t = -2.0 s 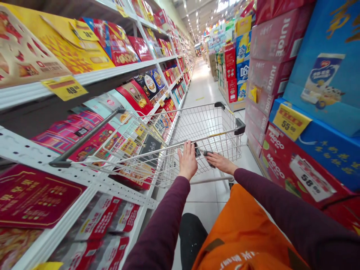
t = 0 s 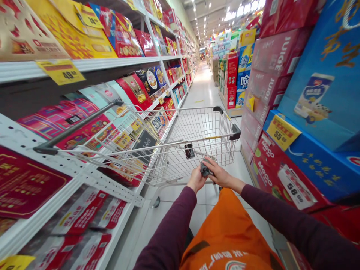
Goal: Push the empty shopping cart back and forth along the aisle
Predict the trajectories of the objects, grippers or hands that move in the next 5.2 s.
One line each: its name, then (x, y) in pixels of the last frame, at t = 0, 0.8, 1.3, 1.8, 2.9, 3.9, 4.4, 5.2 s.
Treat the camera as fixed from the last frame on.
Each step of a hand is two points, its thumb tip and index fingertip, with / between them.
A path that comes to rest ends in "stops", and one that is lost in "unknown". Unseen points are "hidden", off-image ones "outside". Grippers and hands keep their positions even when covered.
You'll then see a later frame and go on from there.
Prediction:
dark grey cleaning cloth: (205, 170) (201, 167) (201, 164) (199, 167) (190, 162) (172, 169) (172, 159) (163, 155)
left hand: (205, 162)/(205, 164) (199, 165)/(197, 163) (200, 166)/(196, 163) (198, 163)/(197, 164) (189, 170)/(188, 169) (174, 170)/(172, 168) (156, 178)/(152, 172) (138, 163)/(139, 149)
right hand: (209, 175)/(202, 163) (205, 172)/(200, 162) (202, 170)/(201, 160) (199, 172)/(196, 160) (194, 166)/(190, 159) (178, 171)/(169, 171) (178, 168)/(173, 173) (171, 163)/(163, 166)

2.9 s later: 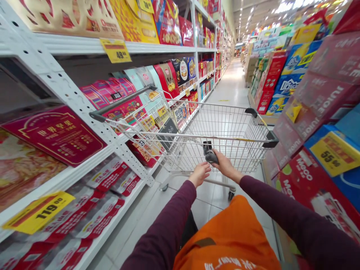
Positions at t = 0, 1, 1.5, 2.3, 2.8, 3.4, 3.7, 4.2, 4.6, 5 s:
dark grey cleaning cloth: (211, 157) (194, 159) (194, 150) (186, 144) (176, 142) (174, 141) (183, 157) (175, 154) (167, 151) (158, 148)
left hand: (211, 164)/(209, 163) (196, 160)/(194, 158) (177, 163)/(174, 157) (164, 145)/(167, 132) (163, 146)/(167, 133) (165, 147)/(170, 135) (168, 147)/(174, 136) (174, 149)/(181, 138) (168, 143)/(176, 131) (140, 142)/(147, 131)
right hand: (214, 162)/(211, 154) (199, 162)/(191, 160) (198, 160)/(192, 162) (192, 153)/(184, 154) (184, 152)/(177, 153) (176, 153)/(170, 154) (185, 163)/(181, 165) (179, 160)/(173, 162) unknown

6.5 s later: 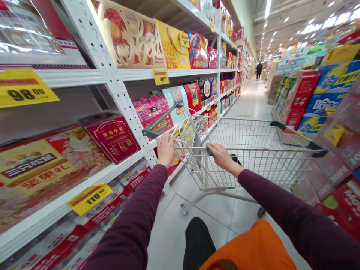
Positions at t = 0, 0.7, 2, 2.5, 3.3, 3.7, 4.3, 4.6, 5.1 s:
metal wire shopping cart: (236, 151) (237, 149) (240, 141) (241, 142) (242, 141) (242, 140) (243, 139) (244, 139) (248, 140)
dark grey cleaning cloth: (210, 150) (217, 149) (214, 140) (201, 148) (215, 138) (198, 135) (209, 137) (221, 138) (232, 137)
left hand: (171, 145)/(174, 138) (178, 145)/(179, 137) (188, 138)/(193, 131) (188, 139)/(193, 132) (188, 139)/(193, 131) (189, 139)/(192, 131) (192, 140)/(196, 131) (199, 142)/(202, 133) (198, 137)/(207, 124)
right hand: (215, 152)/(207, 147) (221, 151)/(213, 145) (218, 145)/(211, 136) (206, 155)/(197, 153) (216, 144)/(212, 134) (203, 142)/(197, 132) (211, 144)/(210, 132) (223, 144)/(221, 132) (231, 142)/(227, 129)

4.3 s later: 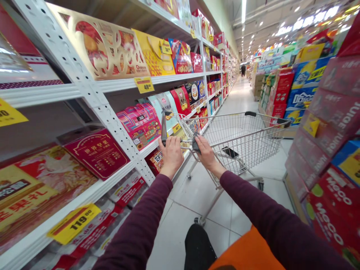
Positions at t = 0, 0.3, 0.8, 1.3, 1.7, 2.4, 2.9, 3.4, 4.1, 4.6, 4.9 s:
dark grey cleaning cloth: (196, 143) (208, 143) (218, 142) (207, 141) (244, 133) (262, 127) (272, 122) (269, 119) (249, 123) (264, 124) (261, 125)
left hand: (179, 149)/(182, 139) (185, 150)/(188, 140) (183, 146)/(191, 131) (199, 148)/(206, 132) (203, 140)/(210, 124) (219, 132)/(225, 120) (215, 132)/(222, 119) (203, 128)/(206, 118) (215, 126)/(218, 115) (262, 128)/(261, 121) (252, 125)/(253, 121)
right hand: (199, 150)/(196, 138) (210, 149)/(207, 137) (218, 146)/(212, 134) (212, 149)/(204, 134) (245, 142)/(241, 126) (263, 132)/(250, 123) (272, 129)/(263, 114) (268, 128)/(258, 112) (251, 130)/(245, 113) (262, 135)/(264, 107) (279, 123)/(280, 105)

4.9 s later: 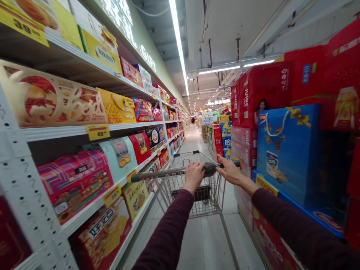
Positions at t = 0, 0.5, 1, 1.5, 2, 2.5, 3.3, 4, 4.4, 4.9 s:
dark grey cleaning cloth: (209, 170) (194, 169) (157, 173) (154, 174) (171, 172) (161, 173) (191, 170) (199, 169) (186, 172) (213, 167)
left hand: (203, 170)/(204, 167) (193, 167)/(189, 169) (155, 171)/(156, 169) (153, 171)/(153, 174) (170, 170)/(169, 173) (161, 171)/(162, 172) (187, 170)/(189, 170) (197, 167)/(197, 166) (187, 178)/(182, 162) (169, 176)/(168, 172)
right hand: (218, 167)/(216, 155) (213, 172)/(209, 161) (215, 173)/(211, 164) (219, 173)/(214, 164) (219, 172)/(215, 163) (219, 171)/(214, 163) (217, 171)/(213, 164) (208, 171)/(204, 161) (184, 176)/(183, 167) (216, 163)/(216, 164)

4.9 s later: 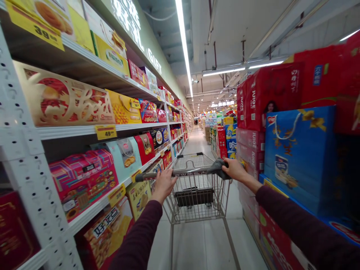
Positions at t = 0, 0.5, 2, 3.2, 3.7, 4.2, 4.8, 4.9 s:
dark grey cleaning cloth: (220, 169) (207, 172) (225, 170) (221, 170) (209, 170) (214, 166) (217, 163) (217, 162)
left hand: (175, 177)/(174, 173) (178, 176)/(177, 172) (179, 178)/(177, 175) (177, 179)/(173, 176) (179, 178)/(173, 170) (170, 182)/(166, 168) (168, 182)/(169, 173) (169, 182)/(170, 173)
right hand: (223, 166)/(222, 166) (209, 172)/(205, 168) (226, 173)/(220, 164) (223, 174)/(217, 165) (212, 174)/(206, 165) (216, 171)/(210, 162) (221, 168)/(213, 159) (221, 167)/(214, 158)

